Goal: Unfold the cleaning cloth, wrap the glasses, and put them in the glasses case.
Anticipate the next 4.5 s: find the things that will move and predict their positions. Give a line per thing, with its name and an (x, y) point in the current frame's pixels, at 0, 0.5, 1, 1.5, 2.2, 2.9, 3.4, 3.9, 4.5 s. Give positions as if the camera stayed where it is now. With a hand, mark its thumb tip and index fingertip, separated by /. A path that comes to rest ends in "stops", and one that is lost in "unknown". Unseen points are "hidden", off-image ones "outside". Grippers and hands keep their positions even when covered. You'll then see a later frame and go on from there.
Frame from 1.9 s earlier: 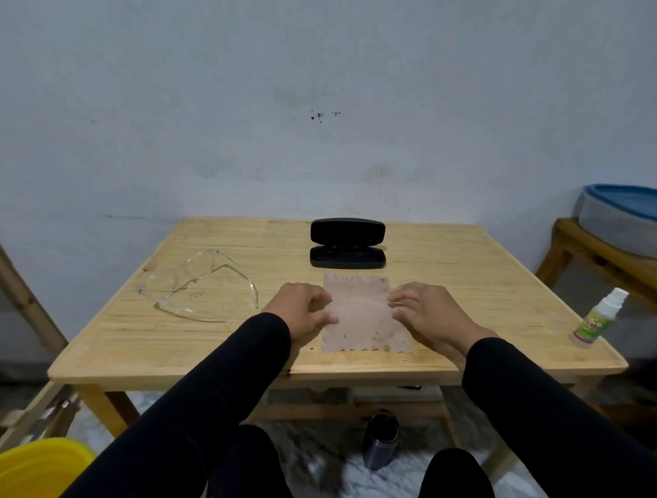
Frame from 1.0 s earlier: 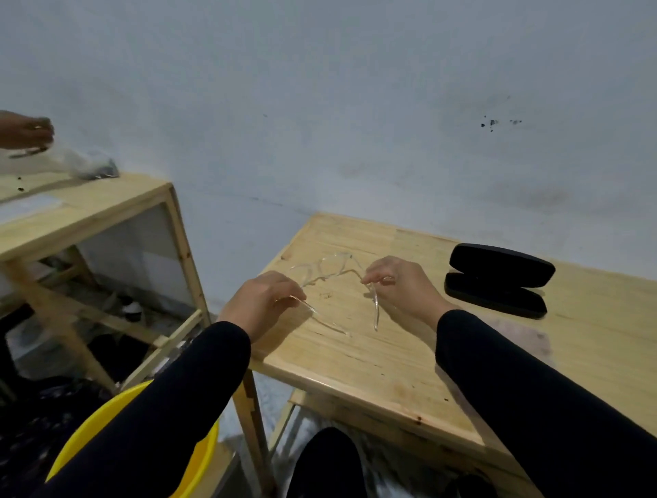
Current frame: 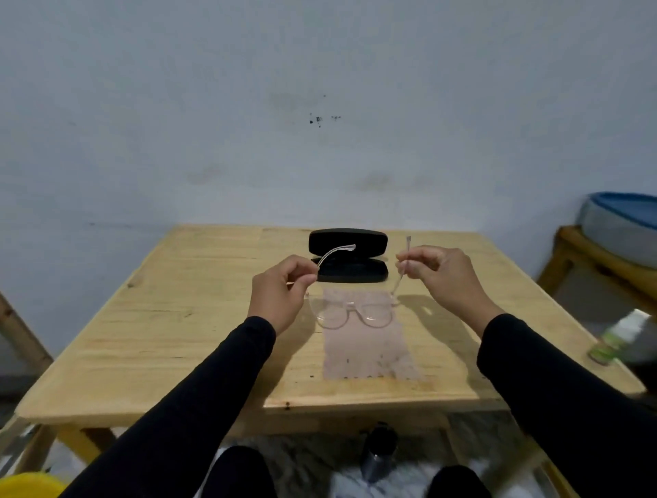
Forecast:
clear-framed glasses: (351, 308) (364, 319) (364, 321) (363, 308) stops
pink cleaning cloth: (364, 339) (364, 339) (364, 339) (362, 332) (361, 312) (359, 314) (361, 314) (361, 311) (364, 322)
left hand: (311, 275)/(318, 273) (326, 292)/(334, 290) (325, 294)/(326, 280) (335, 373)/(338, 354) (333, 311)/(334, 318) (316, 301)/(323, 301) (326, 283)/(324, 283) (329, 288)/(329, 291) (332, 278)/(343, 296)
right hand: (403, 264)/(397, 258) (414, 284)/(410, 278) (414, 299)/(410, 280) (411, 372)/(403, 349) (403, 316)/(399, 318) (404, 322)/(396, 310) (406, 294)/(401, 289) (389, 295)/(388, 294) (396, 278)/(387, 302)

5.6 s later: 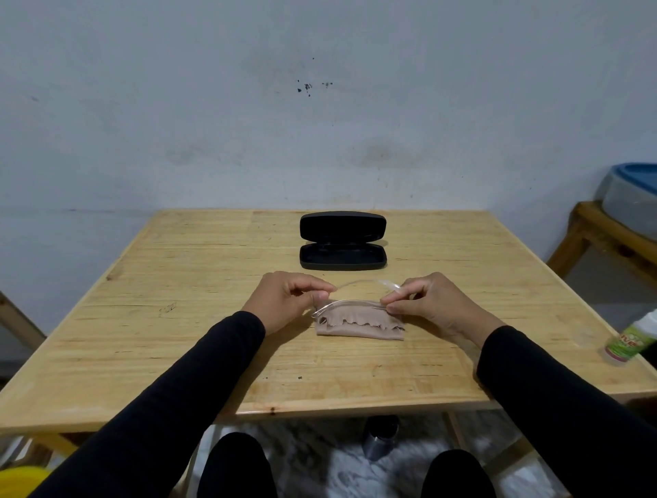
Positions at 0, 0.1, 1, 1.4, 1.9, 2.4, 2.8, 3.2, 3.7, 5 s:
clear-framed glasses: (359, 305) (360, 306) (349, 248) (342, 240) (341, 246) (341, 246) (341, 246) hidden hidden hidden
pink cleaning cloth: (359, 321) (360, 323) (349, 262) (342, 250) (342, 254) (343, 255) (343, 255) hidden hidden hidden
black glasses case: (343, 241) (343, 241) (343, 241) (343, 241) (343, 241) (343, 239) (342, 244) (341, 251) (336, 225) (328, 211)
left hand: (326, 294)/(336, 287) (333, 302)/(342, 292) (313, 243)/(324, 237) (308, 238)/(320, 234) (311, 244)/(317, 239) (323, 263)/(295, 236) (320, 265)/(296, 237) (317, 264)/(305, 239) (311, 229)/(298, 211) (322, 216)/(312, 199)
right hand: (387, 311)/(382, 305) (388, 312)/(381, 307) (378, 249)/(375, 243) (369, 238)/(364, 231) (368, 243)/(365, 236) (379, 215)/(377, 214) (378, 231)/(375, 227) (377, 260)/(378, 241) (366, 234)/(372, 216) (364, 232)/(373, 214)

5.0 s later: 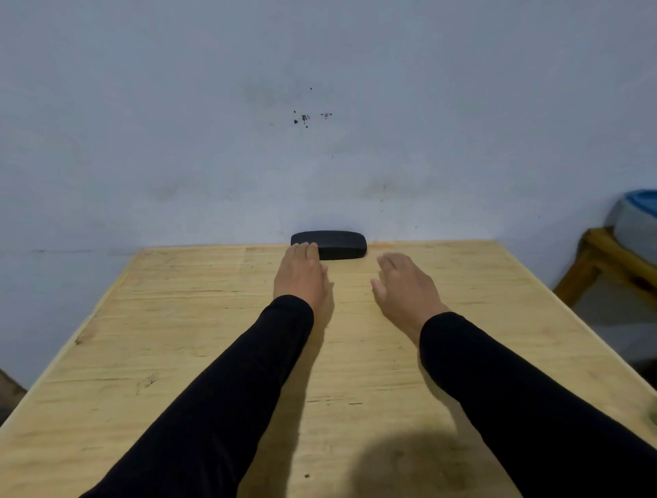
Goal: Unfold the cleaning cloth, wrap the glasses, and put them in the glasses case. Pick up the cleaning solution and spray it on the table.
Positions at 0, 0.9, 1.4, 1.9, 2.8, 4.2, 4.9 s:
small spray bottle with green label: outside outside outside outside outside outside (529, 296)
clear bottle cap: hidden hidden (637, 413) (637, 413) outside outside (554, 273)
left hand: (325, 261)/(313, 240) (574, 356)/(554, 312) (593, 427)/(563, 394) (619, 407)/(596, 367) outside outside (442, 300)/(422, 289)
right hand: (372, 277)/(379, 254) outside outside outside outside outside (536, 299)/(552, 256)

